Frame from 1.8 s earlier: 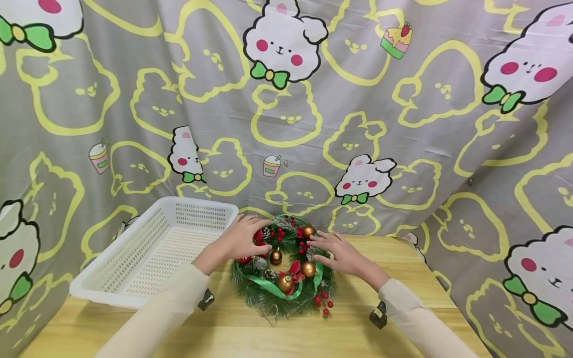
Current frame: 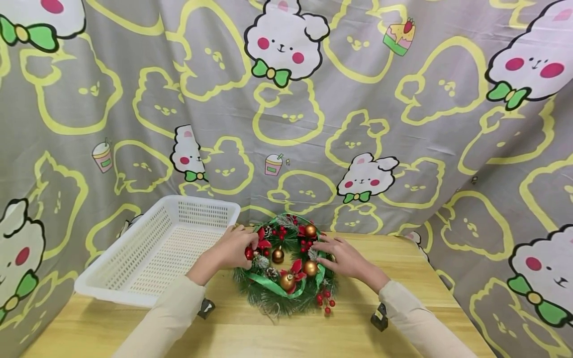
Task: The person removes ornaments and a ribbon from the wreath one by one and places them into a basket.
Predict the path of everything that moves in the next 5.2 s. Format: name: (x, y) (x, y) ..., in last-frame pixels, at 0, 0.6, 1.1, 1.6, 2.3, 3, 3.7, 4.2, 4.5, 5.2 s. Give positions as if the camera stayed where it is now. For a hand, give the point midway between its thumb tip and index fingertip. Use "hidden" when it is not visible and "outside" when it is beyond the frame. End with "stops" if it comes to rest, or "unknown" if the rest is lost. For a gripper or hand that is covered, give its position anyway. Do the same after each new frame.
shiny red ball ornament: (249, 254) (254, 242) (253, 230) (238, 208) (215, 201) (209, 213) (213, 224) (212, 228) stops
left hand: (250, 259) (257, 248) (258, 237) (245, 213) (219, 203) (212, 214) (216, 226) (215, 230) (214, 232) (213, 235)

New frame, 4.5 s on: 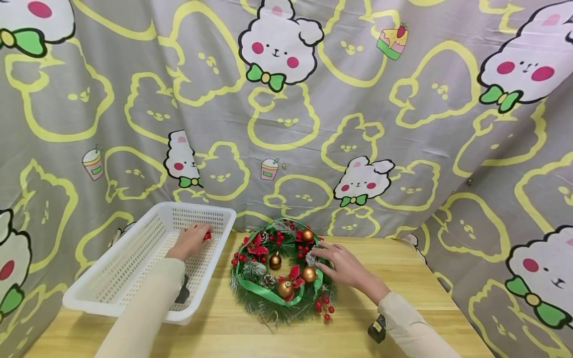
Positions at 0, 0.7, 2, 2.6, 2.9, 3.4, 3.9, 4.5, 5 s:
left hand: (210, 238) (209, 242) (214, 221) (230, 201) (251, 198) (291, 214) (315, 242) (321, 270) (320, 277)

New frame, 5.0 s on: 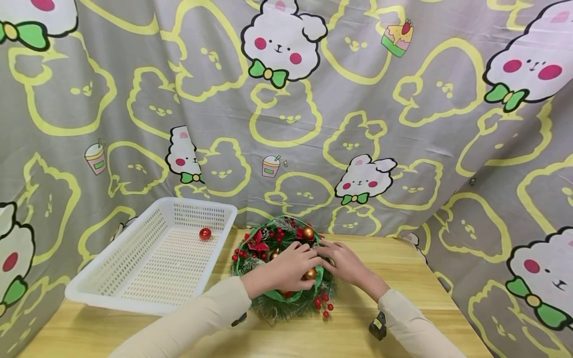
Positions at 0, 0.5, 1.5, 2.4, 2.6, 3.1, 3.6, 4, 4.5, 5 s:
gold ball ornament: (310, 272) (310, 273) (312, 271) (311, 246) (309, 240) (279, 214) (237, 199) (215, 195) (197, 202) (190, 210)
left hand: (320, 275) (318, 278) (320, 275) (319, 250) (317, 242) (287, 216) (244, 200) (219, 195) (199, 201) (191, 209)

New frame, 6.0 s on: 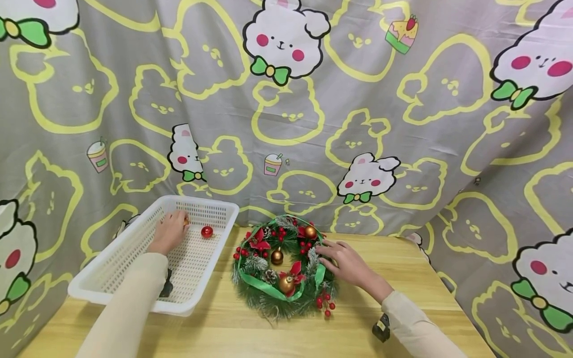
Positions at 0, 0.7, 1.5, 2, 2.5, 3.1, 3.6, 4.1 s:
left hand: (185, 222) (179, 231) (176, 231) (178, 233) (181, 231) (184, 227) (189, 214) (213, 195)

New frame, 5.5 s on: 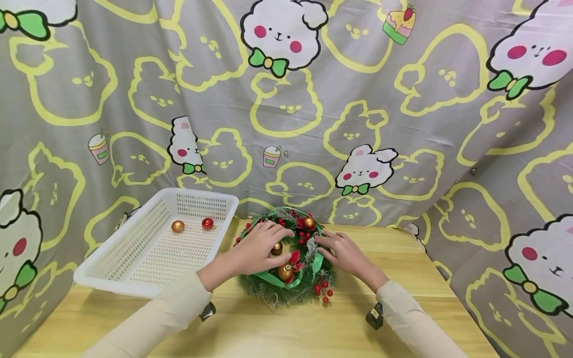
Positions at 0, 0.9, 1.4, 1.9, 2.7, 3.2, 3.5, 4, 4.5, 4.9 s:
gold ball ornament: (286, 272) (285, 271) (284, 271) (285, 269) (278, 252) (264, 227) (253, 206) (228, 187) (202, 183) (195, 187)
left hand: (294, 247) (290, 275) (290, 276) (289, 274) (281, 257) (270, 230) (258, 210) (232, 188) (204, 184) (196, 188)

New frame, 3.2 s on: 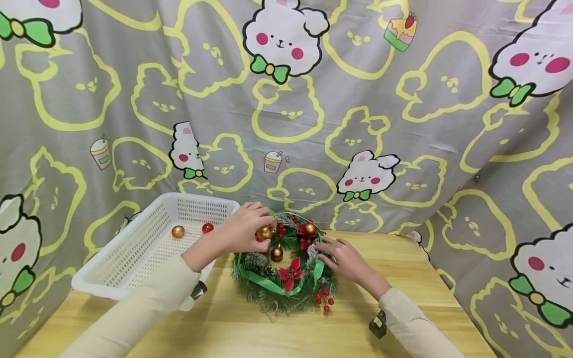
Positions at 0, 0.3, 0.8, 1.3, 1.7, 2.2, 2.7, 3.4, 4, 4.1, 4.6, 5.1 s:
gold ball ornament: (264, 233) (253, 211) (228, 191) (203, 187) (196, 192) (192, 202) (192, 208) (193, 215) (194, 219) (194, 220) (195, 224) (198, 225)
left hand: (271, 236) (258, 215) (232, 193) (204, 188) (197, 192) (193, 202) (192, 208) (194, 216) (193, 221) (193, 223) stops

